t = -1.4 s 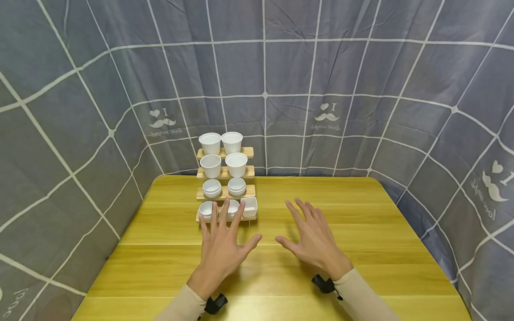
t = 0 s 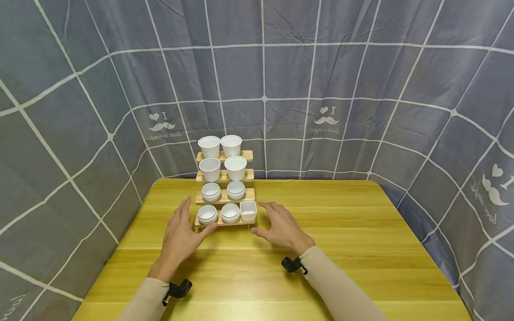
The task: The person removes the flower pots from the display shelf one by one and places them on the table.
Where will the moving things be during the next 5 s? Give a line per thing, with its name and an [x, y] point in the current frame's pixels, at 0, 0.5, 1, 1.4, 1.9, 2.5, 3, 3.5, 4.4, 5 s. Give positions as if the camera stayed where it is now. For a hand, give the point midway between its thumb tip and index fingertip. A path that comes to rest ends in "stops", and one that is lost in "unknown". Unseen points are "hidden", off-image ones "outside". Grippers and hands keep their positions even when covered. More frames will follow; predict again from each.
tiered wooden display shelf: [224, 186] [224, 186] [225, 187] [225, 187] [228, 188] [232, 189] [239, 192] [245, 195] [256, 199] [264, 203]
white tapered flower pot: [231, 145] [231, 145] [231, 145] [232, 145] [234, 146] [239, 147] [245, 149] [252, 151] [263, 154] [272, 157]
white tapered flower pot: [210, 146] [210, 146] [210, 146] [211, 147] [212, 148] [217, 148] [224, 151] [229, 152] [241, 155] [249, 158]
left hand: [199, 210] [199, 217] [201, 220] [201, 220] [203, 221] [208, 223] [214, 226] [219, 229] [230, 233] [237, 238]
right hand: [252, 216] [249, 216] [246, 216] [247, 217] [249, 218] [254, 220] [261, 225] [265, 227] [276, 230] [284, 235]

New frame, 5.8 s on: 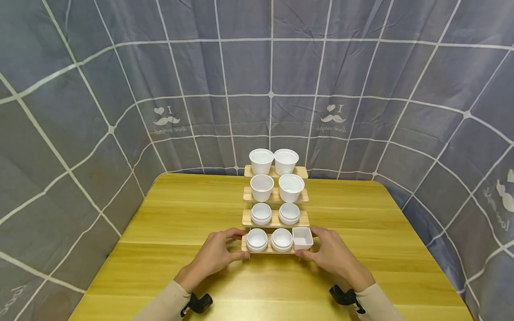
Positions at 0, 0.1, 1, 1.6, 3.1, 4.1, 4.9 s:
left hand: [246, 245] [246, 246] [245, 246] [238, 225] [247, 208] stops
right hand: [297, 245] [297, 246] [299, 251] [299, 252] [319, 229] [316, 178] [293, 160]

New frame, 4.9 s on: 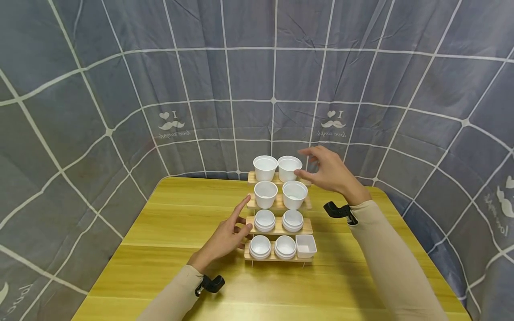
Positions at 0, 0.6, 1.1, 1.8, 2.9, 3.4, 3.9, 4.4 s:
white tapered flower pot: [289, 168] [289, 168] [289, 167] [290, 167] [307, 163] [322, 167] [329, 182] [331, 195]
right hand: [295, 164] [285, 162] [283, 163] [284, 163] [301, 159] [317, 163] [323, 179] [326, 192]

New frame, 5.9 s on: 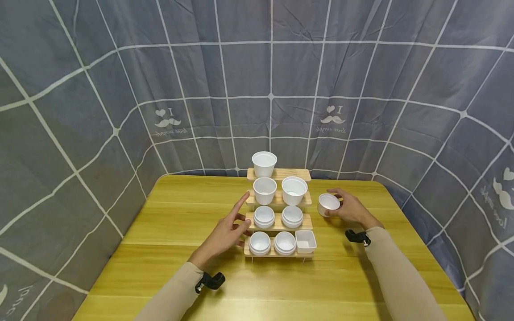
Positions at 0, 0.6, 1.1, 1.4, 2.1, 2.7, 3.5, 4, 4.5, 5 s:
right hand: [323, 202] [325, 199] [325, 194] [324, 188] [315, 171] [299, 158] [281, 154] [273, 155] [266, 158] [262, 161]

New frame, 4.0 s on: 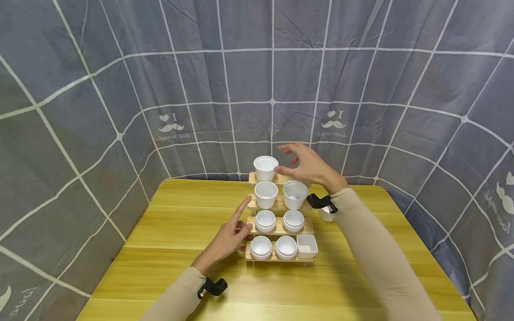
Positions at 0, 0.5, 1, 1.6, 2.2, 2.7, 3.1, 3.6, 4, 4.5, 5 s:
white tapered flower pot: [266, 168] [266, 168] [265, 168] [265, 169] [266, 169] [266, 167] [268, 165] [272, 164] [276, 163] [279, 163] [284, 162]
right hand: [274, 158] [267, 161] [263, 164] [262, 166] [262, 166] [263, 165] [265, 163] [269, 162] [273, 161] [277, 161] [282, 159]

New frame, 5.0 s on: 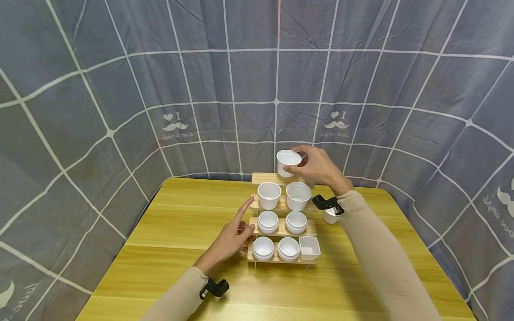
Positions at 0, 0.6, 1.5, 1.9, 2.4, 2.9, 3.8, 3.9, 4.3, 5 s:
white tapered flower pot: [288, 163] [294, 162] [300, 161] [302, 162] [308, 163] [315, 165] [331, 171] [333, 173] [340, 180] [349, 193]
right hand: [286, 160] [292, 159] [297, 158] [300, 159] [306, 160] [313, 163] [330, 169] [331, 170] [338, 179] [348, 191]

